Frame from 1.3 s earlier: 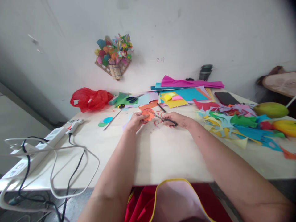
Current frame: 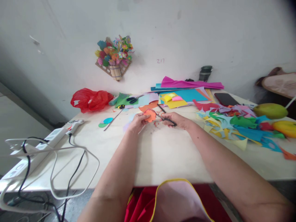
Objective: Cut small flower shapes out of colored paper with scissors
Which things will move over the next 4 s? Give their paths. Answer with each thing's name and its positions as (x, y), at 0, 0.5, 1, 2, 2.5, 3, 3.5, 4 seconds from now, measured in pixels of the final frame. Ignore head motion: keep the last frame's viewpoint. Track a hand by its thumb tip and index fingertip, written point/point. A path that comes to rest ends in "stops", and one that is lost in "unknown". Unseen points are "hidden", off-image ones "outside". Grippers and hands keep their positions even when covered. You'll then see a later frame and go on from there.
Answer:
right hand: (161, 118)/(160, 121) (159, 119)/(159, 121) (158, 120)/(159, 120) (156, 120)/(159, 120) stops

